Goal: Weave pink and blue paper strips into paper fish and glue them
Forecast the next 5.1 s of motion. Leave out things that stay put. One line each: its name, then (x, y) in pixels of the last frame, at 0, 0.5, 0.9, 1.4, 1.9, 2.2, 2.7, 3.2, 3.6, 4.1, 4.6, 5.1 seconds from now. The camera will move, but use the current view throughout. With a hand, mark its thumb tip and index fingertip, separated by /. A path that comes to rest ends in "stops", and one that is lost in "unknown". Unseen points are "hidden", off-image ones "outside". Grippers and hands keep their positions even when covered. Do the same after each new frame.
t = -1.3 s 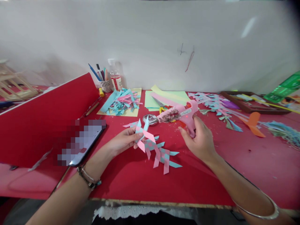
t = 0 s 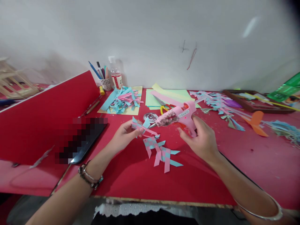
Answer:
pink hot glue gun: (181, 113) (181, 113) (181, 114) (181, 113) (182, 113) (183, 113) (187, 111) (204, 119) (205, 120) stops
pink and blue woven paper fish: (139, 126) (139, 125) (139, 126) (137, 124) (136, 123) (136, 123) (133, 120) (133, 120) (133, 120) (134, 120) (136, 122) (136, 124)
pink and blue woven paper fish: (150, 143) (150, 143) (150, 143) (150, 143) (150, 143) (150, 143) (150, 143) (150, 143) (150, 143) (150, 141) (160, 133) (169, 123)
left hand: (145, 129)/(140, 132) (144, 129)/(141, 131) (144, 129)/(140, 128) (141, 127)/(138, 127) (140, 126)/(138, 126) (139, 125)/(137, 126) (135, 121)/(134, 122) (135, 120)/(134, 123) (137, 121)/(133, 126) (138, 122)/(137, 127) (140, 125)/(138, 128) (141, 126)/(140, 127)
right hand: (180, 128)/(184, 120) (181, 128)/(185, 118) (182, 127)/(185, 119) (183, 127)/(185, 119) (183, 127)/(186, 119) (184, 127)/(185, 119) (185, 123)/(189, 113) (204, 126)/(207, 126) (189, 121)/(191, 126) (157, 149)/(157, 142) (166, 134)/(168, 133) (174, 126)/(175, 121)

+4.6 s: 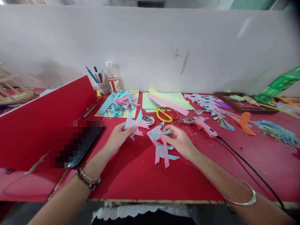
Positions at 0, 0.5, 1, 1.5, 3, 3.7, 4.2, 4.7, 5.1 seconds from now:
pink and blue woven paper fish: (133, 124) (133, 126) (133, 127) (136, 128) (139, 134) stops
pink and blue woven paper fish: (156, 134) (164, 125) (165, 132) (163, 132) (159, 137) stops
left hand: (137, 127)/(135, 130) (138, 128)/(137, 130) (138, 129)/(138, 129) (141, 131)/(139, 134) (147, 138)/(142, 143) (148, 139)/(145, 142) (149, 139)/(146, 142) (149, 140)/(146, 145) (149, 140)/(145, 146)
right hand: (162, 135)/(164, 134) (169, 128)/(170, 123) (170, 129)/(170, 124) (169, 130)/(168, 129) (160, 140)/(160, 141) (159, 141)/(157, 141) (159, 141)/(158, 137) (158, 141)/(158, 140) (158, 141)/(159, 139)

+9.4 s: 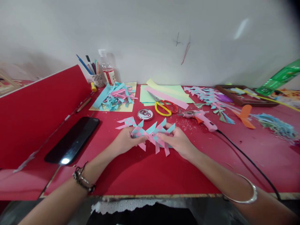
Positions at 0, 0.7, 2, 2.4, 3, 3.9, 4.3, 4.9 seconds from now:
pink and blue woven paper fish: (138, 132) (140, 133) (139, 132) (141, 126) (139, 127) (138, 125) (139, 122) (143, 123)
left hand: (148, 137)/(144, 140) (150, 139)/(146, 141) (149, 136)/(143, 140) (150, 135)/(144, 139) (149, 135)/(147, 140) (147, 132)/(140, 137) (145, 129)/(141, 133) (147, 134)/(147, 131)
right hand: (157, 134)/(156, 131) (155, 137)/(154, 135) (155, 137)/(154, 134) (157, 131)/(157, 131) (155, 135)/(154, 136) (158, 133)/(156, 132) (160, 129)/(157, 130) (158, 133)/(158, 135)

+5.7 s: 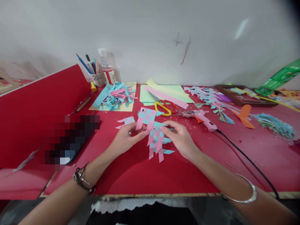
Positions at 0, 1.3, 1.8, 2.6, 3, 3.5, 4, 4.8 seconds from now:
pink hot glue gun: (198, 115) (198, 115) (198, 115) (197, 111) (189, 95) (185, 107) (183, 112) (183, 112)
pink and blue woven paper fish: (147, 116) (132, 109) (127, 107) (121, 107) (119, 107) (125, 110) stops
pink and blue woven paper fish: (157, 134) (145, 124) (142, 120) (136, 115) (133, 111) (135, 113) stops
left hand: (147, 131)/(146, 131) (144, 129)/(136, 139) (140, 125)/(133, 136) (133, 121)/(131, 132) (131, 118)/(132, 127) (133, 118)/(133, 123) (134, 118)/(133, 127) (132, 118)/(132, 128)
right hand: (161, 128)/(160, 129) (181, 115)/(180, 111) (205, 111)/(201, 108) (202, 120)/(201, 118) (183, 114)/(186, 108) (171, 123)/(183, 123) (172, 124)/(183, 131) (174, 124)/(183, 130)

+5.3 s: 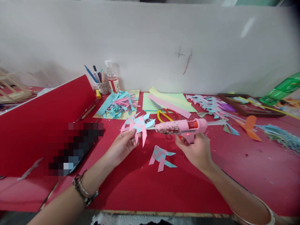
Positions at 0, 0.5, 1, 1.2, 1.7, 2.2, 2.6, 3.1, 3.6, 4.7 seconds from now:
pink hot glue gun: (187, 128) (188, 127) (187, 127) (187, 127) (189, 127) (191, 126) (194, 125) (196, 125) (195, 125) (193, 126)
right hand: (177, 135)/(187, 143) (179, 135)/(187, 144) (178, 135)/(186, 143) (178, 136)/(186, 144) (179, 135)/(188, 145) (180, 134)/(189, 145) stops

